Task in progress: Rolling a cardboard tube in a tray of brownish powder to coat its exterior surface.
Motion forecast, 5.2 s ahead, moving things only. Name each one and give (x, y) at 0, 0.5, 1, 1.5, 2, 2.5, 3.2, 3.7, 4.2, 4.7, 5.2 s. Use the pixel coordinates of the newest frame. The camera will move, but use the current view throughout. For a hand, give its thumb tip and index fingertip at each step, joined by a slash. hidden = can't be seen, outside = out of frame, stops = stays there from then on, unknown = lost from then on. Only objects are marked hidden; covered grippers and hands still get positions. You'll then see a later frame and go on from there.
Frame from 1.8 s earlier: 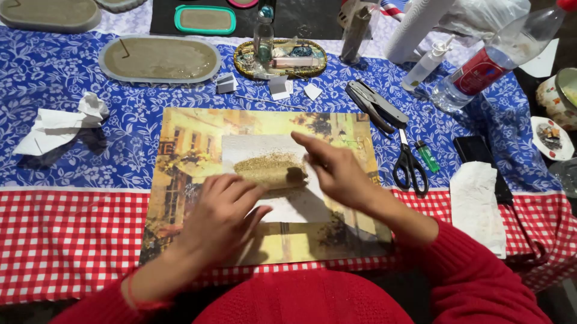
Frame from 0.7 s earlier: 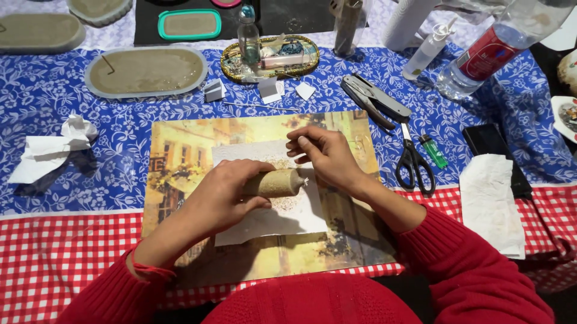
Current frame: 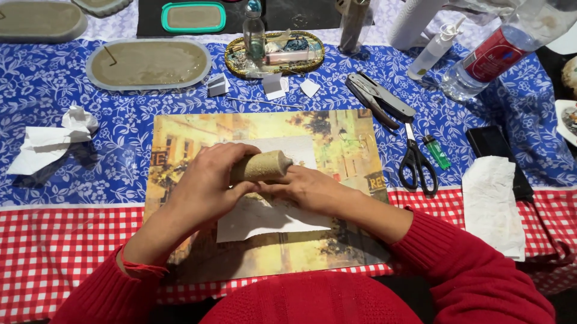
tan powder-coated candle-shaped tube: (254, 168) (248, 167) (261, 178) (261, 177) (263, 178) (263, 181) (263, 179) (263, 182) (264, 181) (269, 188) (267, 179)
left hand: (258, 186)/(257, 155) (254, 182)/(246, 158) (265, 193)/(258, 171) (266, 194)/(259, 177) (277, 203)/(261, 163) (275, 206)/(261, 163) (277, 207)/(262, 162) (256, 188)/(259, 170) (262, 190)/(268, 175) (261, 209)/(268, 175) (271, 207)/(262, 164)
right hand: (283, 198)/(256, 188) (285, 188)/(270, 191) (288, 176)/(273, 170) (278, 210)/(275, 167) (287, 201)/(283, 162) (284, 200)/(275, 168) (287, 199)/(280, 166) (304, 178)/(284, 154) (302, 184)/(283, 167) (285, 211)/(284, 174) (274, 227)/(277, 160)

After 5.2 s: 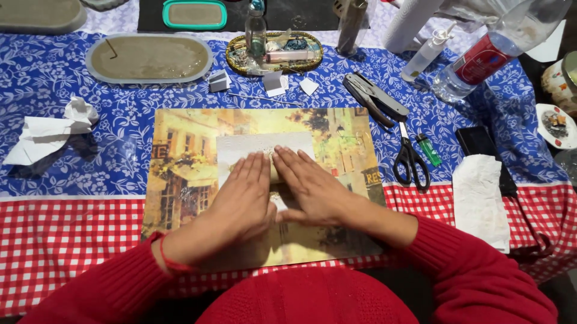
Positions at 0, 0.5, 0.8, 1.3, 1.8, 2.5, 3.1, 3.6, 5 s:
tan powder-coated candle-shaped tube: (268, 173) (268, 174) (268, 174) (262, 182) (269, 177) (264, 163) (268, 156) (271, 153) (268, 176)
left hand: (271, 200)/(261, 158) (282, 203)/(262, 161) (274, 205)/(261, 162) (236, 185)/(229, 139) (265, 181)/(262, 170) (261, 174)/(270, 158) (260, 158)/(280, 151) (273, 174)/(270, 139) (283, 210)/(260, 169)
right hand: (275, 220)/(278, 154) (276, 216)/(278, 155) (276, 219)/(277, 156) (286, 193)/(281, 157) (282, 193)/(271, 163) (284, 178)/(279, 161) (293, 157)/(281, 152) (280, 176)/(275, 144) (300, 194)/(285, 163)

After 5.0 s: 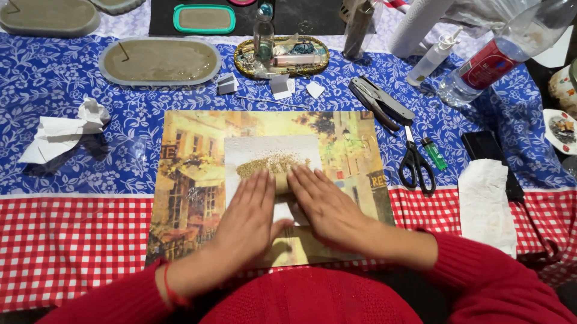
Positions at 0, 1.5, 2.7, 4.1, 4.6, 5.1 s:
left hand: (290, 218)/(267, 176) (277, 186)/(286, 158) (282, 192)/(291, 167) (283, 194)/(292, 168) (283, 193)/(292, 168) (278, 188)/(286, 164)
right hand: (307, 202)/(293, 171) (313, 177)/(311, 157) (314, 174)/(305, 155) (321, 182)/(318, 159) (316, 196)/(316, 159) (321, 213)/(311, 193)

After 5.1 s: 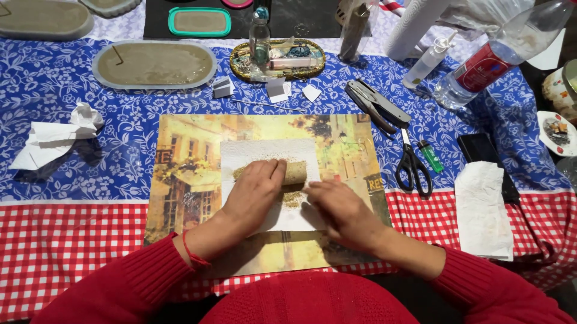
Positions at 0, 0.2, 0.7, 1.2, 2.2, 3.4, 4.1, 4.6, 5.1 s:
tan powder-coated candle-shaped tube: (272, 175) (268, 167) (256, 159) (263, 176) (263, 181) (263, 180) stops
left hand: (273, 186)/(281, 161) (272, 176)/(272, 151) (258, 171)/(258, 142) (257, 184)/(269, 165) (262, 189)/(272, 171) (268, 186)/(284, 169) (259, 184)/(273, 158) (261, 187)/(272, 165) (268, 183)/(272, 161)
right hand: (316, 211)/(306, 191) (298, 218)/(282, 199) (288, 208)/(270, 196) (300, 168)/(289, 164) (305, 185)/(293, 158) (313, 173)/(303, 159) (308, 179)/(307, 144) (307, 182)/(299, 150) (321, 165)/(317, 145)

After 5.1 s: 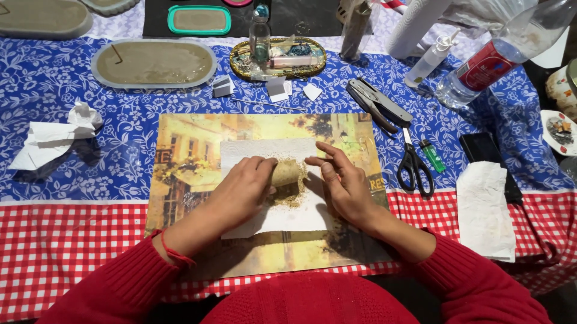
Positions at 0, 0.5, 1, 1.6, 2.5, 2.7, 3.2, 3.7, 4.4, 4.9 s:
tan powder-coated candle-shaped tube: (268, 177) (272, 179) (272, 182) (275, 183) (273, 184) (273, 184) (272, 187) (264, 187) (266, 197) (267, 198)
left hand: (269, 183)/(273, 161) (278, 186)/(277, 161) (277, 187)/(277, 165) (278, 186)/(280, 167) (276, 185)/(279, 170) (276, 185)/(279, 170) (281, 189)/(285, 183) (273, 187)/(278, 184) (276, 195)/(271, 198) (278, 194)/(267, 203)
right hand: (323, 165)/(318, 145) (306, 180)/(308, 156) (306, 181)/(305, 158) (307, 180)/(309, 157) (308, 178)/(309, 158) (307, 178)/(308, 159) (319, 165)/(319, 151) (296, 202)/(287, 193) (291, 174)/(285, 167) (297, 196)/(284, 161)

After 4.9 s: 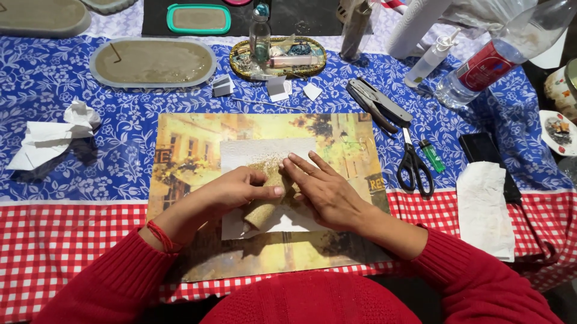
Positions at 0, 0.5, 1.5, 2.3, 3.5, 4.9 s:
left hand: (280, 193)/(269, 202) (284, 197)/(283, 200) (281, 192)/(278, 198) (277, 184)/(280, 189) (285, 197)/(289, 192) (284, 195)/(279, 185)
right hand: (299, 195)/(287, 160) (299, 176)/(300, 157) (295, 195)/(286, 161) (299, 203)/(287, 160) (304, 174)/(305, 155) (309, 201)/(294, 168)

